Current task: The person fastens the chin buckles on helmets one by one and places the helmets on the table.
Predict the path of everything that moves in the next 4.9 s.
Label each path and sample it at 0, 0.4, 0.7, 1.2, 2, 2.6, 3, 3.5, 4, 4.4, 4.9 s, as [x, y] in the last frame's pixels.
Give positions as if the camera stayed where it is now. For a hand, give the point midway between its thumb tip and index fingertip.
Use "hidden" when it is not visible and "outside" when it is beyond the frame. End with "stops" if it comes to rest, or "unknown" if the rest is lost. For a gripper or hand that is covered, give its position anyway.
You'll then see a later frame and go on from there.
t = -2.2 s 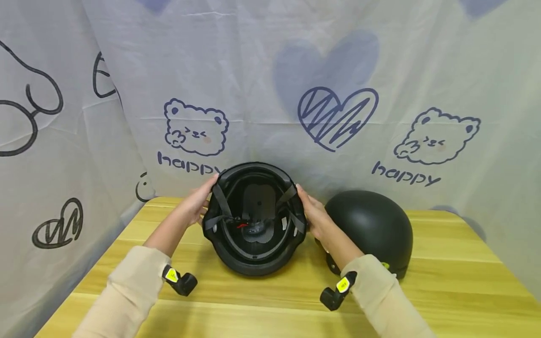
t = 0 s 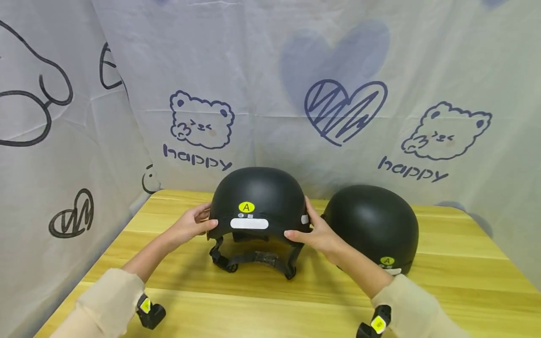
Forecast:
black helmet: [259, 206] [258, 213] [258, 225] [258, 235] [256, 234] [258, 228] [259, 224] stops
left hand: [219, 208] [220, 215] [222, 227] [223, 238] [222, 236] [225, 229] [226, 225] [227, 219] [227, 219] [225, 221] [223, 222]
right hand: [292, 209] [290, 218] [290, 228] [290, 240] [285, 239] [286, 234] [286, 229] [285, 223] [285, 223] [284, 225] [292, 223]

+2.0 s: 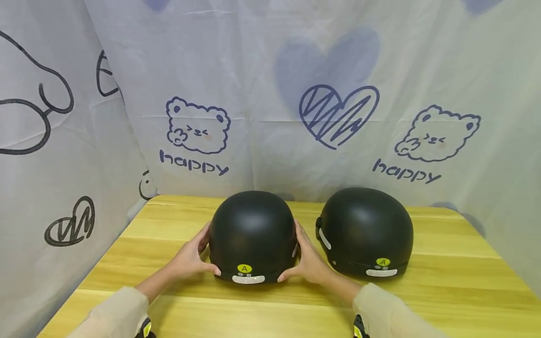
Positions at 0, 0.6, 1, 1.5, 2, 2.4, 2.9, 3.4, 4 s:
black helmet: [253, 238] [255, 232] [256, 227] stops
left hand: [220, 240] [222, 233] [223, 229] [224, 223] [224, 223] [223, 225] [220, 226] [223, 219] [258, 204]
right hand: [283, 242] [283, 237] [283, 232] [282, 226] [282, 226] [281, 228] [289, 226] [318, 220] [369, 220]

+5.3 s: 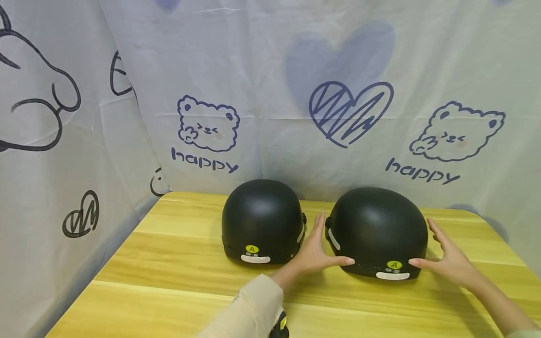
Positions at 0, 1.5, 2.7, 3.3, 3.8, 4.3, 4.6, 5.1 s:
black helmet: [377, 233] [378, 234] [379, 234] [378, 228] [377, 216] [379, 212] [377, 208] [376, 201]
left hand: [332, 229] [338, 238] [339, 239] [337, 233] [335, 222] [336, 221] [334, 217] [331, 205]
right hand: [410, 233] [406, 242] [410, 246] [411, 240] [411, 229] [413, 221] [413, 217] [420, 208]

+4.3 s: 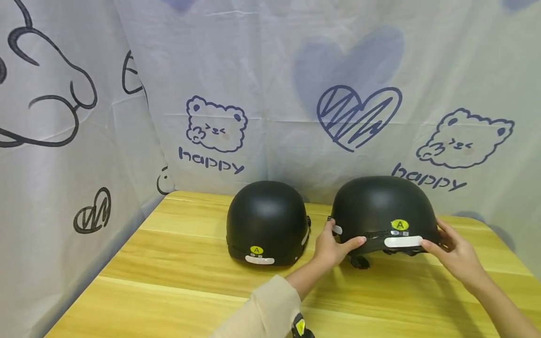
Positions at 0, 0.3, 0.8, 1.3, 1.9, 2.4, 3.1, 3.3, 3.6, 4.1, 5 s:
black helmet: [385, 216] [383, 212] [383, 205] [382, 205] [386, 207] [387, 218] [387, 223] [387, 224] [389, 229] [386, 230] [384, 230]
left hand: [342, 224] [339, 220] [336, 207] [333, 199] [333, 195] [339, 202] [334, 199] [333, 198] [335, 201] [333, 206] [329, 205]
right hand: [419, 226] [419, 222] [427, 213] [427, 203] [428, 198] [428, 198] [426, 199] [426, 202] [426, 208] [423, 214] [419, 218]

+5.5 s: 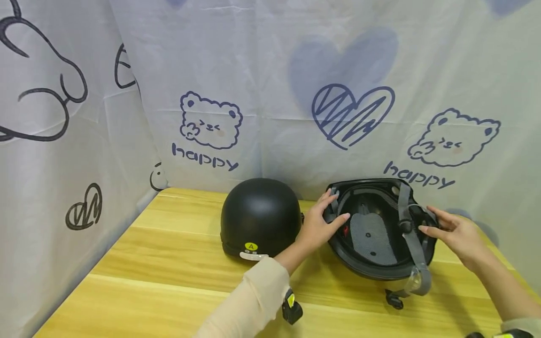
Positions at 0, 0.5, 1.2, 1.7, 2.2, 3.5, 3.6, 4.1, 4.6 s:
black helmet: [380, 228] [380, 230] [381, 231] [378, 232] [375, 231] stops
left hand: [337, 202] [344, 211] [351, 230] [349, 235] [347, 239] [345, 241] [345, 241] [345, 237] [347, 228]
right hand: [413, 213] [409, 208] [408, 204] [402, 202] [398, 201] [391, 197] [390, 197] [389, 196] [394, 196]

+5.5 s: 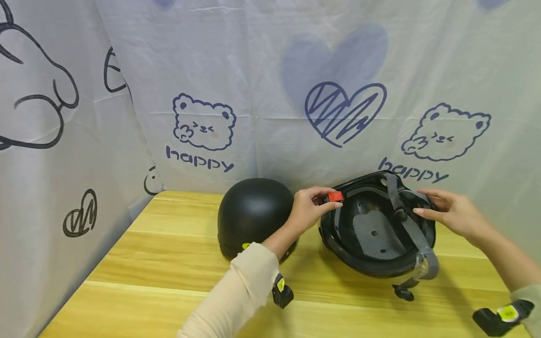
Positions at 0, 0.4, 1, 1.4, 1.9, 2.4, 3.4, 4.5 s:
black helmet: [377, 224] [375, 225] [370, 226] [361, 225] stops
left hand: [333, 197] [333, 191] [333, 184] [331, 182] [331, 184] [330, 186] stops
right hand: [406, 197] [409, 203] [403, 210] [396, 211] [399, 212] [416, 227] [385, 282] [384, 285]

